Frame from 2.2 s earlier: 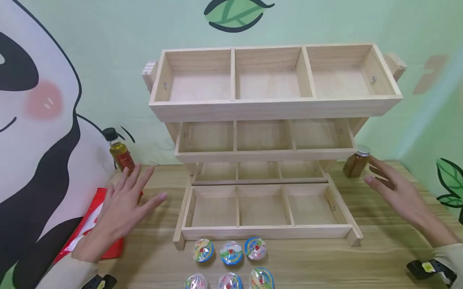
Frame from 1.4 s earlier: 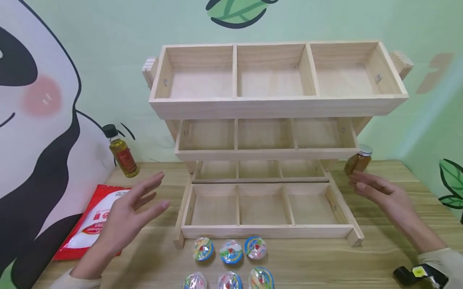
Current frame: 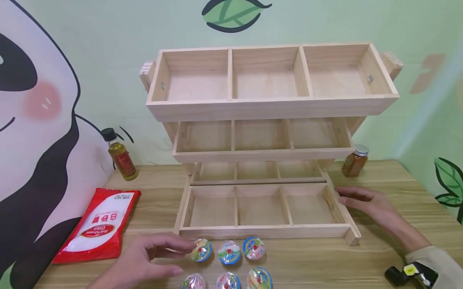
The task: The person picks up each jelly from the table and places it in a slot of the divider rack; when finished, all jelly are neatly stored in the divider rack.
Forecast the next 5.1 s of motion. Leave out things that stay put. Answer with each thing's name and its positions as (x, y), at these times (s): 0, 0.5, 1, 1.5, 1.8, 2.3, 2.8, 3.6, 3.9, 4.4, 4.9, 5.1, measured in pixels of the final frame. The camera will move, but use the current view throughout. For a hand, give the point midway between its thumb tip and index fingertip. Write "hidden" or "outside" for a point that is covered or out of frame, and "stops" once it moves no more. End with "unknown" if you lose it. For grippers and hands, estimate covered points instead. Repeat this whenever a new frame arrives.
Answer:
pink jelly cup: (194, 283) (194, 283) (194, 283) (194, 283) (193, 283) (193, 284) (193, 282) (196, 248) (202, 228) (211, 206) (216, 199) (219, 198)
left hand: (188, 245) (188, 253) (194, 260) (198, 269) (199, 272) (199, 271) (199, 270) (200, 239) (205, 221) (213, 201) (217, 194) (220, 193)

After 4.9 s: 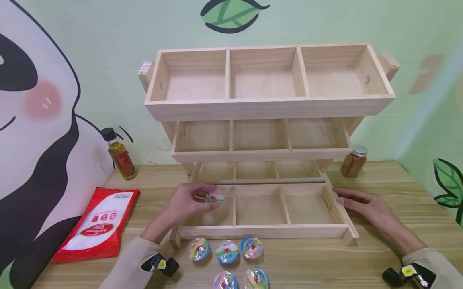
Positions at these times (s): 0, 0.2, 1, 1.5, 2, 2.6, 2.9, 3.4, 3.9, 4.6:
pink jelly cup: (214, 199) (217, 198) (223, 197) stops
left hand: (216, 194) (219, 193) (224, 195) (225, 195) (223, 195) (212, 197) (209, 204) (202, 217) (202, 229) (203, 236)

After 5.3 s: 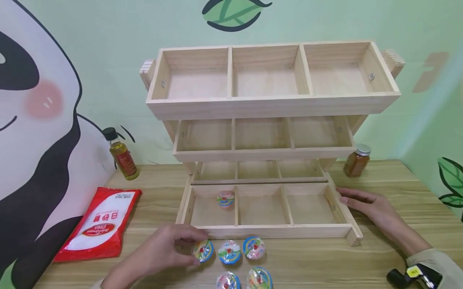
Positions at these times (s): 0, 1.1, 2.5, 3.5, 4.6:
yellow jelly cup: (203, 250) (202, 247) (220, 210) (224, 214) (226, 216)
left hand: (205, 243) (206, 241) (219, 206) (223, 208) (224, 210)

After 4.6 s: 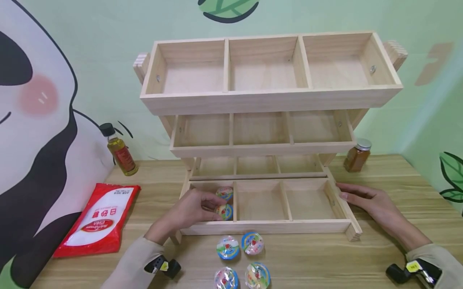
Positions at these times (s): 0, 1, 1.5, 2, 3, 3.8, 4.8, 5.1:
left hand: (222, 206) (214, 208) (216, 223) (221, 240) (227, 263) (226, 268) stops

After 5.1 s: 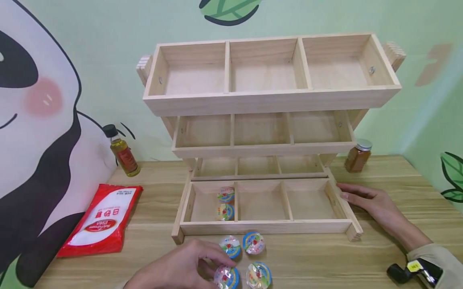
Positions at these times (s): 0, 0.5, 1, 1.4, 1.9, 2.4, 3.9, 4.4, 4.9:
purple jelly cup with blue rim: (227, 278) (236, 248) (248, 216) (256, 203) (265, 198) (268, 196) (275, 195) stops
left hand: (228, 267) (235, 242) (246, 212) (253, 200) (261, 194) (263, 192) (270, 192) (271, 191) (267, 191)

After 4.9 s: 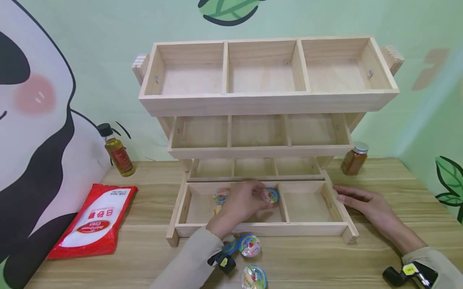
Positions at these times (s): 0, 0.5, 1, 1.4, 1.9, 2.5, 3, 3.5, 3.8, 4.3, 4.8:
left hand: (264, 193) (256, 196) (243, 210) (230, 219) (224, 227) (222, 230) (223, 234) (225, 238) (225, 240) (226, 242) (227, 243)

